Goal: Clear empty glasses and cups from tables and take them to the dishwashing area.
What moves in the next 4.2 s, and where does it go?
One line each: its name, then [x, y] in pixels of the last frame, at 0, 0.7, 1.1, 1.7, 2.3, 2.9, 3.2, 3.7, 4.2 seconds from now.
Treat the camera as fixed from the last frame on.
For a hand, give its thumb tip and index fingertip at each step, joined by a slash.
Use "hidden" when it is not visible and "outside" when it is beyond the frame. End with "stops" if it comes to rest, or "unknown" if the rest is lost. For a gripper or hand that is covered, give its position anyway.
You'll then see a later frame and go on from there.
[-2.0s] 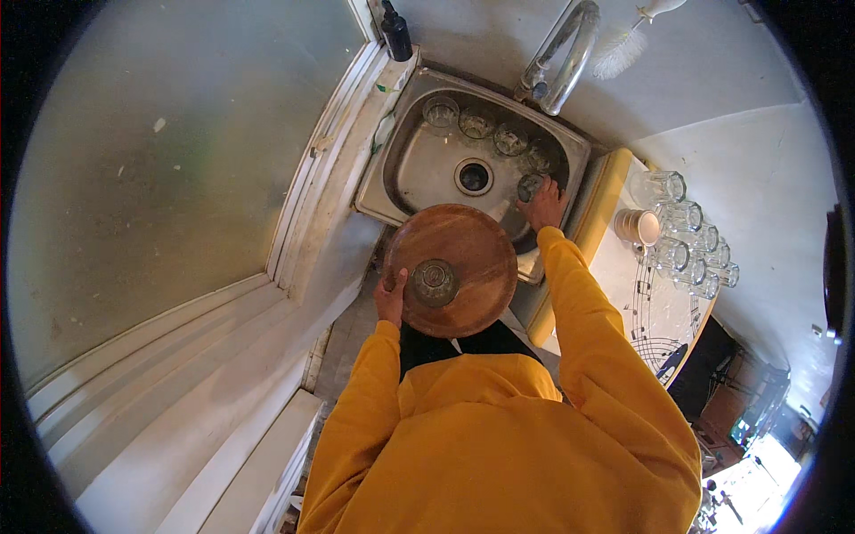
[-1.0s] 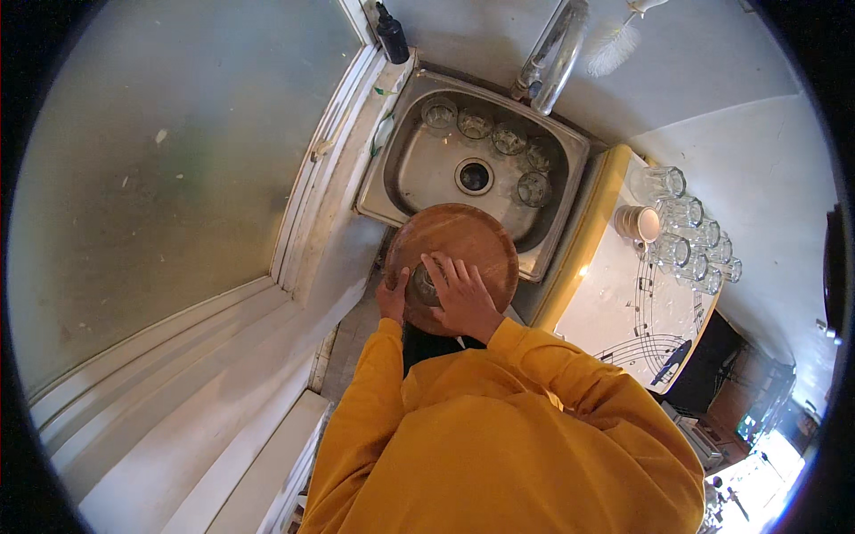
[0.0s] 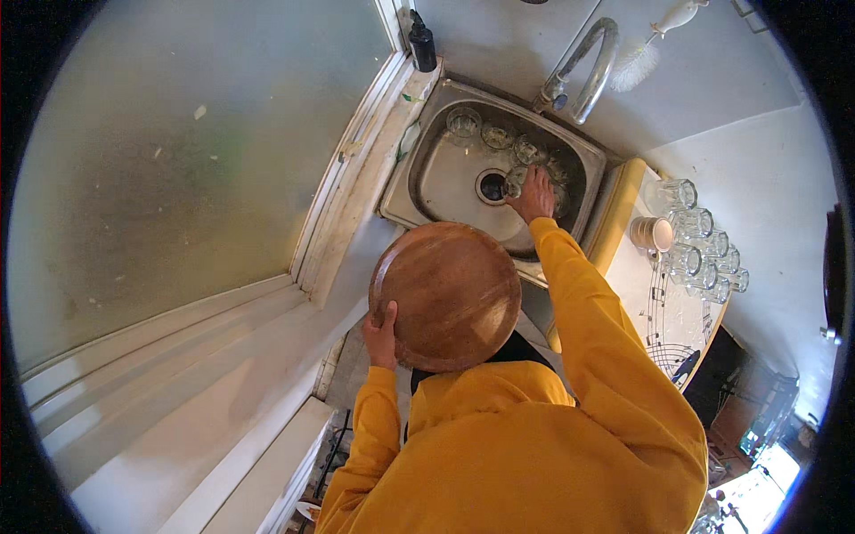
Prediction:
round wooden tray: [445, 296] [428, 290] [415, 282] [468, 321] [534, 515] outside outside outside outside
clear drinking glass: [522, 183] [523, 183] [523, 182] [536, 199] hidden hidden hidden hidden hidden
left hand: [393, 301]/[384, 300] [370, 294]/[365, 292] [354, 279]/[349, 275] [414, 295]/[410, 274] [546, 502]/[556, 480] outside/[562, 521] outside outside outside
right hand: [510, 198]/[533, 165] [511, 198]/[540, 171] [513, 198]/[543, 170] [562, 345]/[548, 324] outside outside outside outside outside

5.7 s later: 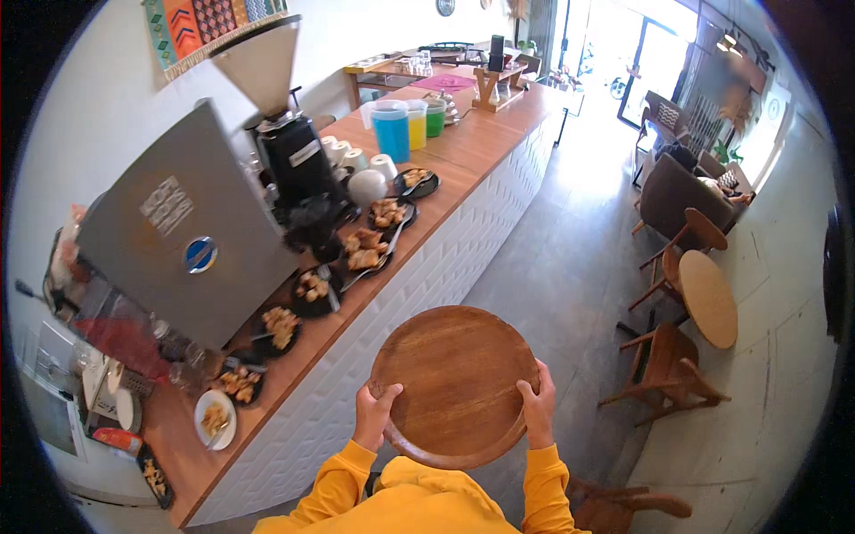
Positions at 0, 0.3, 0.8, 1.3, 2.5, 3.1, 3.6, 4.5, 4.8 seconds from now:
round wooden tray: [454, 387] [535, 297] [568, 206] [583, 156] [581, 95] [582, 86] [590, 82] [589, 82] [580, 94]
left hand: [400, 384]/[395, 375] [491, 288]/[484, 286] [539, 199]/[529, 201] [562, 151]/[555, 154] [571, 92]/[566, 95] [570, 81]/[568, 85] [581, 78]/[578, 81] [582, 78]/[581, 82] [578, 94]/[576, 96]
right hand: [523, 379]/[528, 357] [590, 297]/[591, 282] [604, 209]/[602, 201] [608, 156]/[605, 152] [595, 96]/[592, 94] [596, 88]/[595, 88] [602, 85]/[600, 84] [596, 81]/[596, 82] [584, 91]/[582, 91]

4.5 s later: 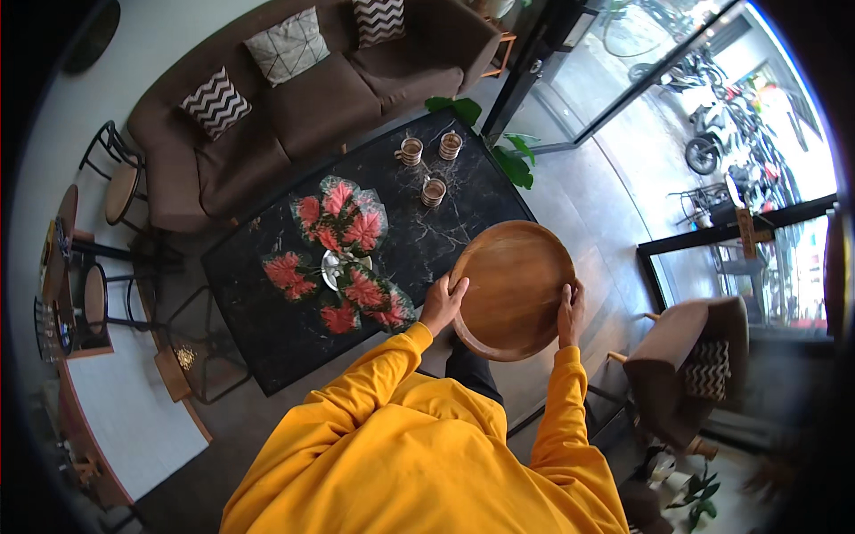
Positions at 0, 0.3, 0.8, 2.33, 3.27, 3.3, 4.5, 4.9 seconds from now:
round wooden tray: [513, 291] [494, 259] [485, 246] stops
beige striped mug: [433, 192] [433, 192] [433, 192] [484, 233] [481, 253] stops
beige striped mug: [450, 146] [450, 146] [450, 146] [450, 146] [477, 177] [484, 181] [497, 242] [501, 239]
left hand: [471, 278]/[460, 282] [466, 270]/[455, 270] [462, 261]/[456, 265] [464, 263]/[459, 263] [461, 266]/[456, 267] stops
right hand: [570, 285]/[576, 277] [533, 239]/[537, 229] [515, 226]/[514, 215] [488, 251]/[479, 224] [479, 183]/[479, 159] [488, 191]/[486, 166] [512, 221]/[506, 199] [514, 225]/[515, 223]

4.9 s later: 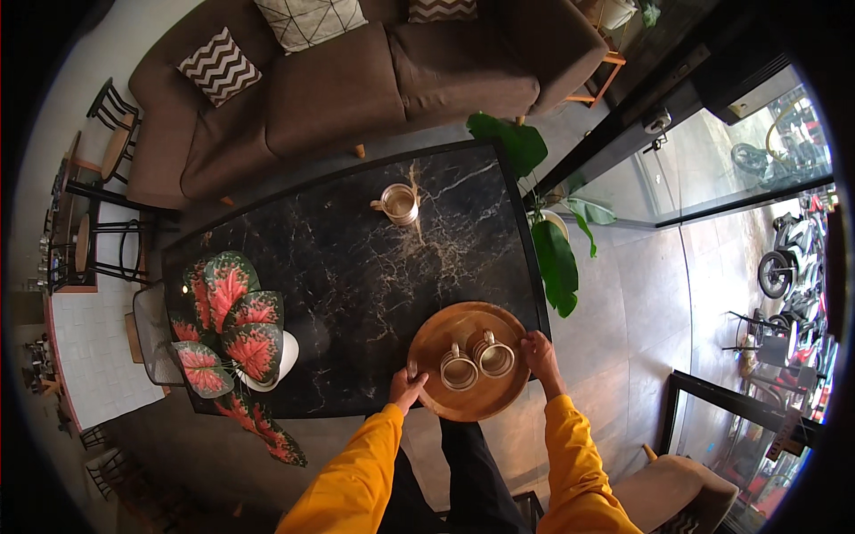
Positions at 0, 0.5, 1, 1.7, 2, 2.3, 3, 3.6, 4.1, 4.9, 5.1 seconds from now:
round wooden tray: [469, 360] [469, 378] [312, 470] [138, 470] [114, 452] [97, 441] [86, 445] [84, 449] [84, 452] [77, 443] [76, 441]
beige striped mug: [458, 371] [452, 387] [301, 469] [134, 468] [112, 452] [97, 443] [87, 447] [86, 454] [85, 454] [79, 447] [77, 444]
beige striped mug: [493, 356] [501, 371] [350, 469] [124, 451] [102, 433] [86, 423] [77, 431] [78, 439] [78, 443] [73, 436] [71, 434]
left hand: [425, 374]/[422, 370] [413, 396]/[410, 386] [239, 469]/[247, 444] [133, 481]/[138, 474] [117, 468]/[120, 462] [103, 460]/[106, 454] [91, 460]/[94, 457] [90, 465]/[93, 464] [89, 465]/[92, 463] [81, 456]/[83, 455] [80, 453]/[82, 451]
right hand: [523, 339]/[526, 335] [542, 348]/[545, 342] [421, 446]/[429, 429] [122, 435]/[125, 428] [95, 415]/[98, 408] [79, 406]/[81, 400] [71, 417]/[72, 413] [73, 426]/[74, 423] [73, 432]/[74, 430] [69, 426]/[70, 425] [67, 425]/[68, 424]

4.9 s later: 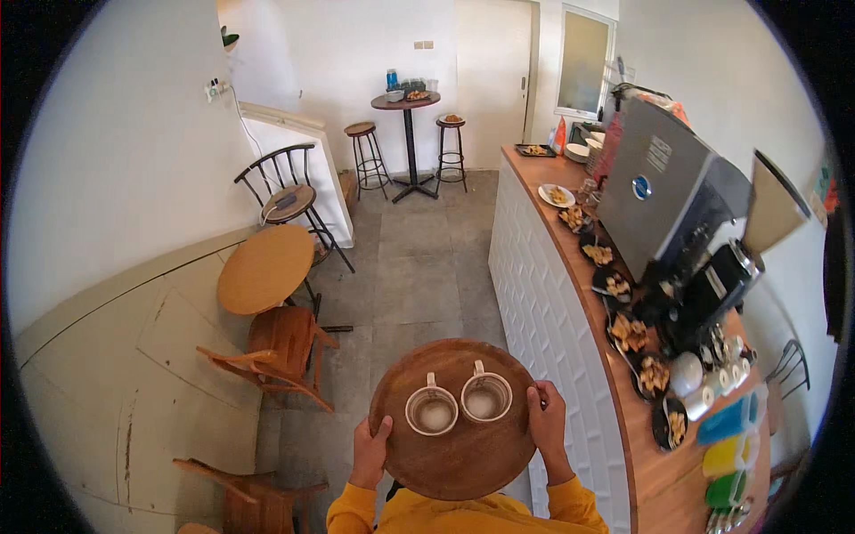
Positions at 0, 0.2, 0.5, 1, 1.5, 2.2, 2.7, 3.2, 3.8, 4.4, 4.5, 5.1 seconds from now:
round wooden tray: [454, 419] [441, 347] [426, 264] [421, 189] [441, 149] [487, 124] [527, 115] [562, 117] [579, 126] [578, 140] stops
beige striped mug: [432, 410] [427, 339] [415, 258] [412, 186] [435, 146] [484, 121] [523, 113] [559, 116] [573, 122] [575, 138] stops
beige striped mug: [486, 396] [473, 327] [452, 249] [439, 178] [456, 142] [498, 122] [537, 114] [569, 117] [584, 125] [585, 140] stops
left hand: [387, 414]/[391, 413] [384, 339]/[388, 340] [381, 253]/[383, 258] [390, 180]/[389, 187] [418, 142]/[418, 148] [475, 114]/[474, 120] [515, 107]/[515, 113] [554, 109]/[553, 115] [567, 119]/[565, 123] [570, 132]/[567, 137] stops
right hand: [531, 389]/[531, 388] [513, 325]/[513, 328] [487, 252]/[488, 257] [464, 182]/[465, 187] [475, 146]/[477, 150] [512, 128]/[513, 132] [549, 118]/[550, 122] [579, 121]/[580, 125] [595, 129]/[596, 132] [594, 146]/[595, 148] stops

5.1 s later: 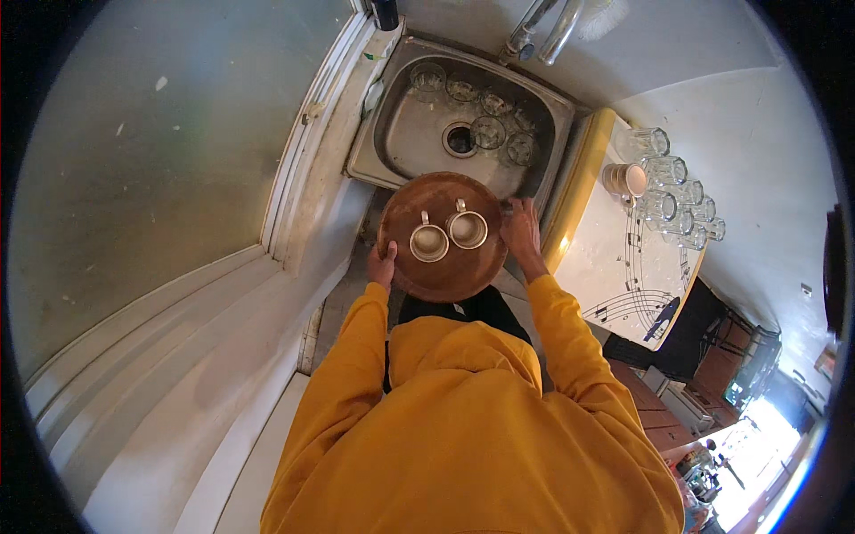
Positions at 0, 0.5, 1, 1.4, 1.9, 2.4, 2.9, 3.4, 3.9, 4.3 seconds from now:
round wooden tray: [444, 236] [442, 237] [440, 238] [420, 241] [402, 244] [405, 239] [417, 235] [414, 235] [386, 235] [367, 241]
beige striped mug: [429, 243] [428, 241] [426, 242] [399, 250] [382, 257] [386, 251] [404, 241] [403, 236] [482, 165] [454, 170]
beige striped mug: [468, 228] [464, 227] [505, 174] [497, 175] [489, 181] [488, 187] [494, 179] stops
left hand: [393, 239]/[388, 238] [391, 238]/[383, 235] [385, 234]/[386, 235] [360, 237]/[362, 240] [339, 245]/[341, 247] [344, 238]/[341, 238] [356, 230]/[357, 229] [352, 229]/[355, 230] [325, 236]/[328, 238] [308, 247]/[303, 247]
right hand: [506, 216]/[507, 203] [463, 236]/[441, 222] [504, 199]/[515, 161] [496, 194]/[515, 159] [485, 194]/[491, 166] [488, 195]/[492, 172] [421, 254]/[405, 226] [415, 248]/[389, 226] [482, 188]/[497, 147] [455, 189]/[461, 150]

